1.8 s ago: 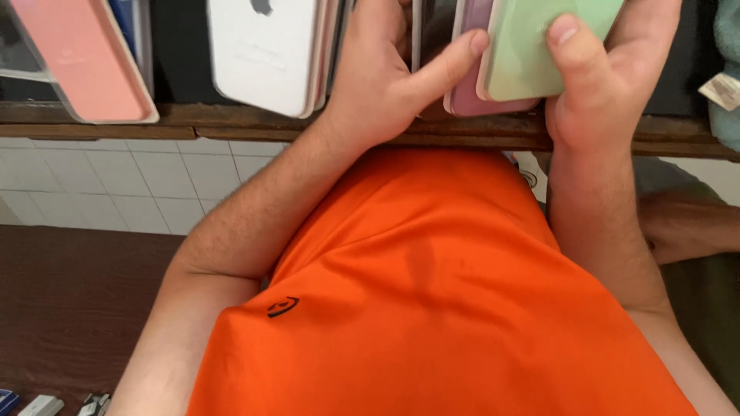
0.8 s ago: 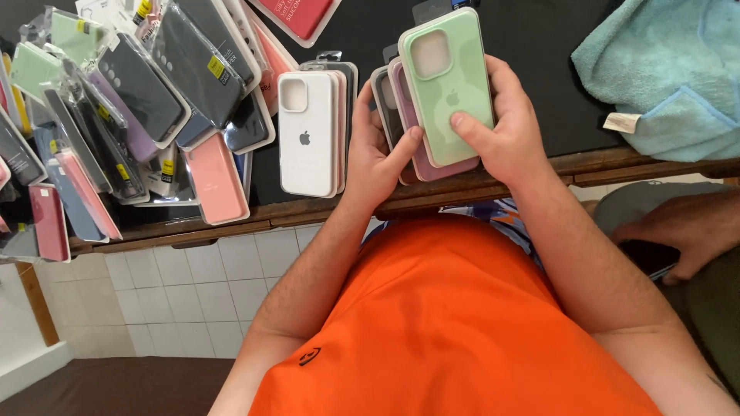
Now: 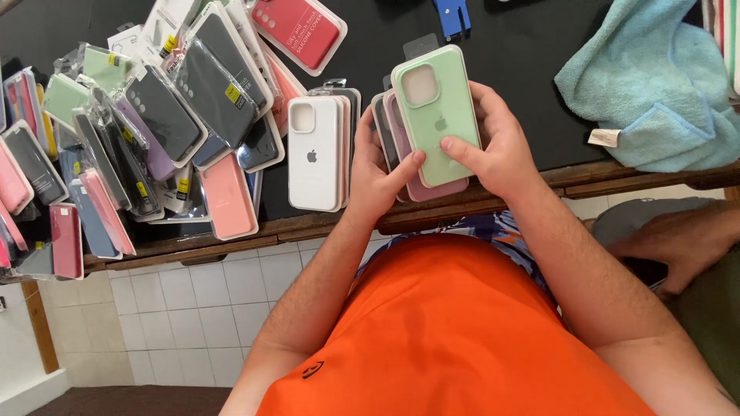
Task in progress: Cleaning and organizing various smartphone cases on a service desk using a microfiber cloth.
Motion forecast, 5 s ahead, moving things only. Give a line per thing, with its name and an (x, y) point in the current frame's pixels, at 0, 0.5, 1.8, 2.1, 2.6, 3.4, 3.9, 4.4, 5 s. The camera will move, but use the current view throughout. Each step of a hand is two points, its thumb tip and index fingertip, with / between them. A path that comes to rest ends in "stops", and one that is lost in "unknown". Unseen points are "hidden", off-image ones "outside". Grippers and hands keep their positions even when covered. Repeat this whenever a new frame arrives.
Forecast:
bunch of mint green and mauve cases: (436, 119) (437, 127) (433, 131) (432, 132) (425, 144) (444, 128) (475, 111) (501, 100) (474, 109)
dark gray packaged case: (386, 133) (387, 145) (385, 146) (385, 147) (388, 142) (385, 116) (386, 117) (398, 130) (398, 130)
left hand: (420, 158)/(376, 105) (409, 155)/(376, 102) (422, 161)/(385, 99) (422, 158)/(387, 99) (418, 166)/(384, 94) (401, 126)/(396, 84) (398, 124)/(356, 77) (397, 139)/(361, 88) (396, 126)/(372, 87)
right hand: (444, 144)/(455, 88) (446, 139)/(454, 89) (445, 142)/(451, 93) (442, 141)/(450, 92) (445, 143)/(456, 86) (473, 119)/(481, 76) (501, 103)/(508, 73) (518, 94)/(527, 74) (489, 104)/(498, 85)

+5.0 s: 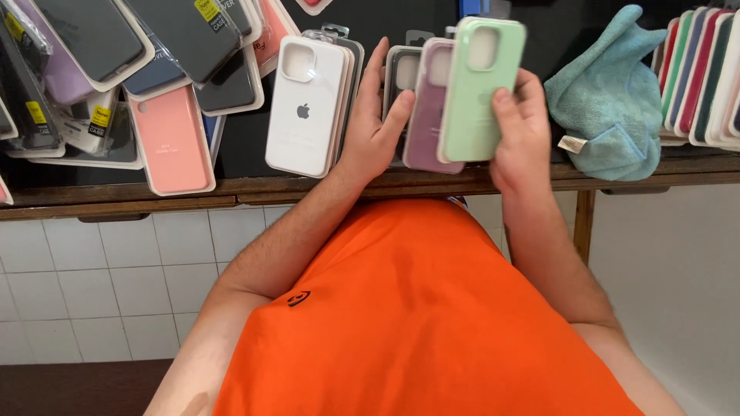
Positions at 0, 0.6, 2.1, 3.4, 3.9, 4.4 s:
bunch of mint green and mauve cases: (476, 92) (431, 96) (442, 120) (445, 92) stops
teal microfiber cloth: (606, 102) (606, 102) (606, 102) (599, 93) (540, 75) (560, 67)
left hand: (407, 94)/(382, 44) (416, 98)/(390, 43) (438, 191)/(424, 92) (508, 188)/(520, 150) (570, 143)/(576, 103) (661, 160)/(670, 134)
right hand: (498, 91)/(502, 74) (438, 103)/(463, 95) (434, 194)/(474, 98) (569, 158)/(634, 119) (733, 203)/(724, 187) outside

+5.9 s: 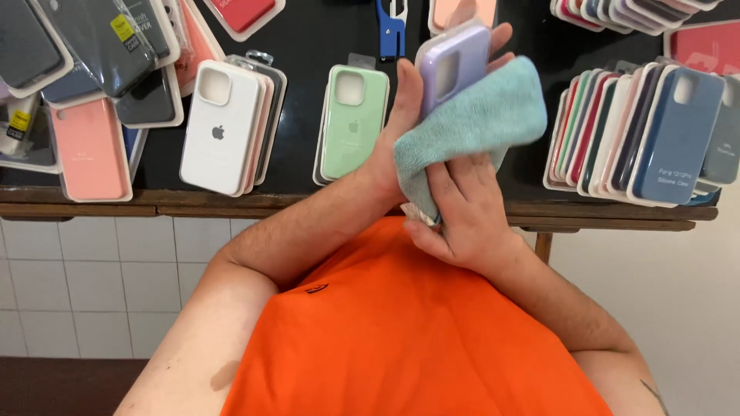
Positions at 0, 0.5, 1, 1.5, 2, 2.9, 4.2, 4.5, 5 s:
teal microfiber cloth: (468, 125) (495, 117) (550, 80) (488, 143) (471, 150) (487, 247) (487, 237) stops
lavender packaged case: (453, 72) (482, 64) (481, 78) (480, 91) (472, 87) (444, 136) (454, 160) (460, 167) (463, 155)
left hand: (407, 72)/(498, 47) (438, 84)/(504, 12) (454, 127)/(488, 114) (439, 91)/(512, 35) (432, 72)/(514, 54) (406, 89)/(500, 57) (414, 105)/(525, 106) (421, 123)/(525, 122) (452, 84)/(490, 111)
right hand: (409, 214)/(424, 144) (428, 216)/(458, 127) (433, 215)/(485, 98) (410, 228)/(432, 162) (408, 226)/(427, 158) (519, 255)/(487, 243) (506, 229)/(481, 235) (495, 202)/(483, 221) (501, 199)/(483, 213)

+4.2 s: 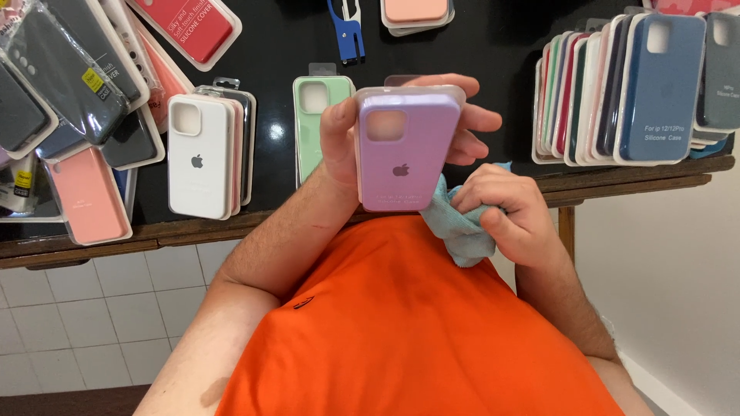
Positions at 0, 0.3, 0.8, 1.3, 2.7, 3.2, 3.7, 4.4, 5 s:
teal microfiber cloth: (462, 222) (464, 213) (467, 218) (503, 226) (475, 150) (513, 138) (448, 120) (441, 121) (634, 153)
lavender packaged case: (405, 150) (409, 157) (426, 143) (441, 135) (441, 135) (441, 135) hidden hidden hidden
blue packaged case: (660, 88) (660, 88) (660, 88) (660, 88) (403, 118) (413, 134) (428, 86) (420, 152) (472, 137)
left hand: (347, 103)/(472, 83) (356, 120)/(469, 100) (399, 74)/(447, 93) (437, 129)/(443, 80) (420, 138)/(429, 63) (383, 127)/(431, 83) (407, 125)/(455, 142) (395, 103)/(458, 96) (435, 89)/(481, 88)
right hand: (477, 211)/(461, 220) (463, 185)/(456, 206) (473, 181)/(461, 198) (524, 193)/(512, 210) (477, 173)/(492, 118) (502, 177)/(515, 130) (427, 205)/(444, 104) (427, 183)/(443, 84) (665, 196)/(693, 135)

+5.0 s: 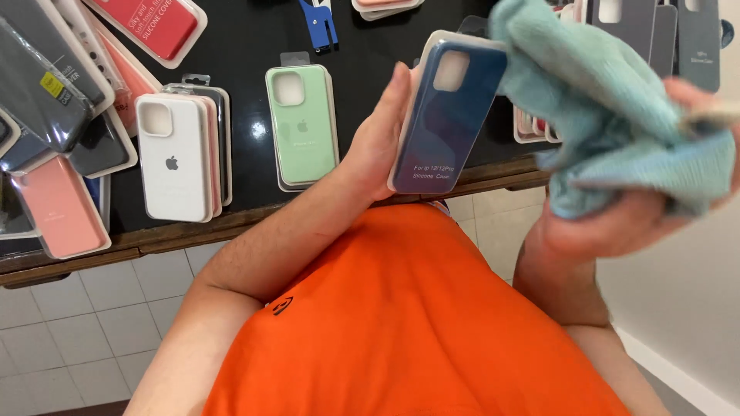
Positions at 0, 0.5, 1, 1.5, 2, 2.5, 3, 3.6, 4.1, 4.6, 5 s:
teal microfiber cloth: (613, 121) (621, 194) (602, 193) (610, 119) (561, 169) (556, 170) (511, 157) (479, 124) (476, 125) (478, 84) (478, 84)
blue packaged case: (447, 116) (423, 117) (424, 109) stops
dark navy packaged case: (621, 23) (621, 23) (621, 23) (615, 54) (536, 94) (388, 116) (377, 131) (377, 143) (386, 121) (379, 113) (374, 116)
left hand: (410, 71)/(457, 67) (422, 111)/(413, 71) (434, 108)/(431, 58) (446, 145)/(450, 120) (448, 160)/(462, 103) (327, 75)/(446, 74) (308, 75)/(435, 101) (305, 88)/(432, 114) (323, 78)/(431, 83) (337, 78)/(409, 83) (339, 83)/(384, 76)
right hand: (645, 162)/(669, 98) outside/(710, 188) (627, 191)/(645, 160) (569, 112)/(664, 64) (509, 182)/(581, 112) (565, 190)/(578, 128) (518, 144)/(535, 108) (466, 117)/(486, 91) (459, 119)/(483, 84) (384, 193)/(404, 154) (403, 175)/(418, 169)

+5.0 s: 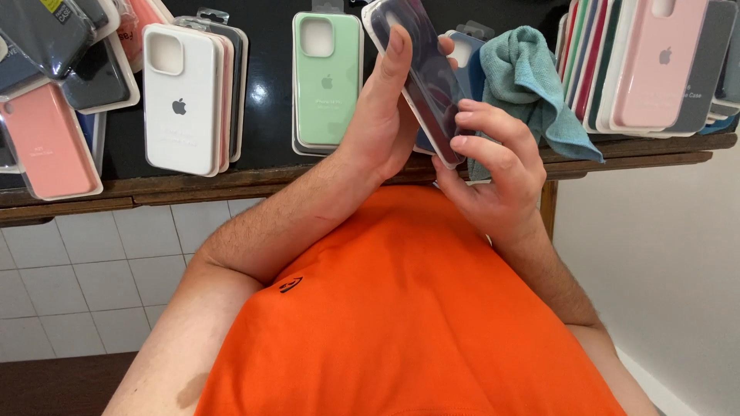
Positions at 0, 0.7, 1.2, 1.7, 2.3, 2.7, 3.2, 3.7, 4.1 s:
dark navy packaged case: (421, 79) (454, 85) (452, 84) (451, 82) (452, 131) (465, 140) (446, 159) (477, 219) (495, 200)
left hand: (393, 35)/(433, 38) (458, 88)/(450, 49) (476, 76)/(466, 29) (472, 83)/(462, 32) (440, 103)/(436, 102) (448, 119)/(438, 124) (437, 174)/(422, 168) (468, 228)/(494, 172) (508, 241)/(488, 170)
right hand: (436, 150)/(459, 143) (529, 121)/(541, 101) (522, 111)/(538, 95) (511, 98)/(523, 90) (492, 123)/(495, 118) (490, 137)/(500, 128) (473, 158)/(488, 150) (525, 219)/(553, 198) (544, 222)/(529, 222)

